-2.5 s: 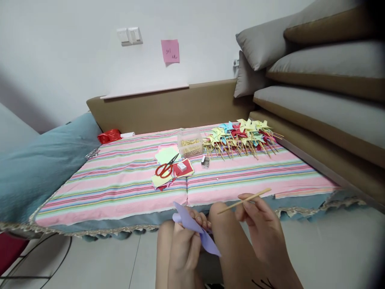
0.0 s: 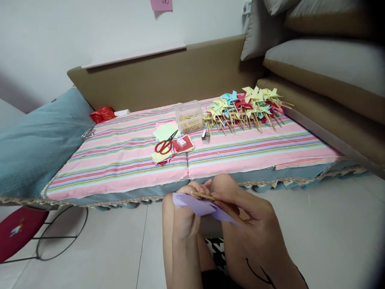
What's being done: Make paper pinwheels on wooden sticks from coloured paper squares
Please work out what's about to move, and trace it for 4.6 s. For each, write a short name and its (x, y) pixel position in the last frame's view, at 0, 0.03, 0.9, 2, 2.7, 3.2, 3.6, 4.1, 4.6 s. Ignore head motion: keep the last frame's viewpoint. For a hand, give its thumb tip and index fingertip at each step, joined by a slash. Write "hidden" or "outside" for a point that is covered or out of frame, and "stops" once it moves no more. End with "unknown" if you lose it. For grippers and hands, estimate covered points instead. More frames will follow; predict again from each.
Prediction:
purple paper pinwheel: (202, 207) (202, 207) (195, 210) (214, 174) (212, 169) (215, 169) (225, 162) (222, 157) (215, 157)
wooden stick: (215, 201) (215, 201) (213, 203) (227, 185) (227, 184) (231, 181) (240, 181) (235, 174) (228, 174)
left hand: (199, 194)/(197, 201) (199, 194)/(196, 201) (192, 188)/(192, 189) (205, 182)/(208, 178) (212, 184)/(215, 183) (202, 182)/(204, 182) (174, 180)/(174, 180) (136, 193)/(138, 196) (144, 203)/(147, 195)
right hand: (218, 201)/(208, 200) (218, 201)/(209, 200) (217, 206)/(210, 204) (226, 186)/(246, 185) (226, 184)/(247, 181) (229, 182)/(252, 180) (238, 176)/(256, 177) (232, 171)/(247, 171) (225, 172)/(237, 171)

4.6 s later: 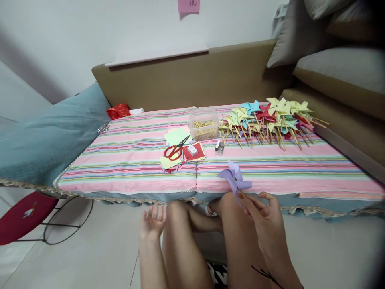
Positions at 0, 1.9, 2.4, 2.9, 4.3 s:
purple paper pinwheel: (235, 179) (264, 96) (258, 103) stops
wooden stick: (247, 200) (272, 112) hidden hidden hidden
red paper square: (193, 152) (193, 152) (193, 152) (193, 152) (199, 134)
small white box: (192, 149) (192, 149) (192, 149) (192, 149) (184, 147)
right hand: (245, 198)/(258, 198) (267, 111)/(269, 117) (269, 148)/(266, 158) (230, 186)/(228, 189) (205, 144)/(204, 146)

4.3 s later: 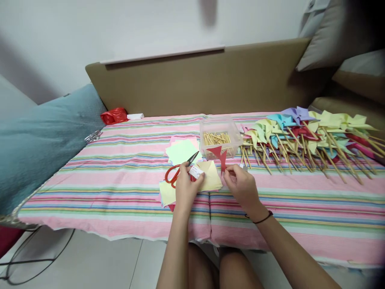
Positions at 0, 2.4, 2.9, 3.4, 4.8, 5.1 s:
red paper square: (219, 156) (315, 255) outside hidden hidden outside
small white box: (196, 172) (210, 173) stops
left hand: (202, 174)/(190, 163) (195, 181)/(187, 175) outside unknown
right hand: (229, 172)/(225, 174) outside/(327, 282) outside unknown

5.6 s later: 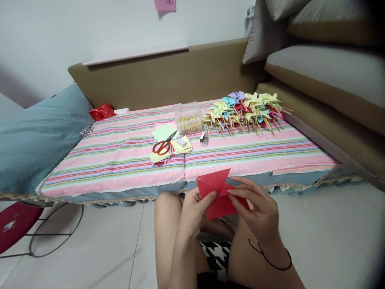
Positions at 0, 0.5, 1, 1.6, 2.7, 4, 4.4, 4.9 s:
red paper square: (219, 194) (216, 192) (217, 194) (216, 210) (221, 211) (218, 212) (218, 209) (217, 205)
left hand: (218, 190)/(220, 187) (217, 190)/(215, 186) (219, 191)/(218, 189) (205, 189)/(203, 186) (203, 198)/(203, 189) (219, 207)/(206, 195) (218, 206)/(209, 195) (210, 195)/(199, 188)
right hand: (233, 195)/(229, 194) (232, 193)/(234, 182) (225, 192)/(234, 177) (217, 204)/(222, 184) (224, 202)/(226, 184) (218, 205)/(223, 184) (219, 201)/(225, 182) (228, 186)/(226, 194)

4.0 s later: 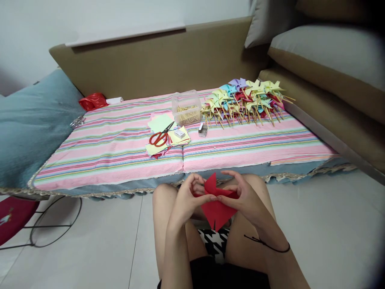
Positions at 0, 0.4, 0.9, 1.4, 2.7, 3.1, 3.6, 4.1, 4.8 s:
red paper square: (217, 202) (216, 200) (215, 196) (212, 197) (205, 169) (204, 177) (212, 180) (209, 188) (210, 184)
left hand: (218, 198)/(204, 186) (217, 197)/(208, 186) (208, 186)/(197, 179) (202, 178)/(191, 175) (191, 170)/(197, 167) (201, 175)/(197, 171) (204, 177)/(201, 174) (210, 185)/(202, 178) (210, 180)/(200, 174)
right hand: (216, 196)/(221, 175) (218, 192)/(223, 173) (227, 177)/(225, 185) (233, 174)/(223, 182) (220, 187)/(212, 174) (216, 192)/(213, 188) (219, 182)/(223, 182) (214, 189)/(219, 190) (219, 183)/(230, 163)

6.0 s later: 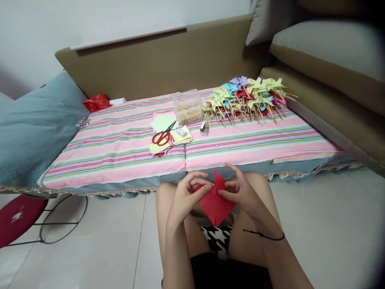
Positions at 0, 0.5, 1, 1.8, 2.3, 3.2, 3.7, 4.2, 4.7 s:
red paper square: (217, 200) (217, 199) (216, 198) (219, 186) (217, 187) (217, 186) (220, 186) (223, 183) (224, 182)
left hand: (211, 185)/(208, 177) (217, 189)/(211, 179) (215, 183)/(211, 184) (219, 180)/(202, 166) (216, 179)/(200, 168) (216, 179)/(201, 169) (213, 177)/(201, 170) (213, 180)/(203, 170) (221, 183)/(206, 170)
right hand: (219, 190)/(225, 166) (220, 190)/(224, 165) (219, 189)/(225, 165) (225, 179)/(236, 163) (222, 181)/(233, 163) (223, 180)/(236, 163) (226, 179)/(236, 163) (228, 176)/(240, 163) (229, 176)/(241, 161)

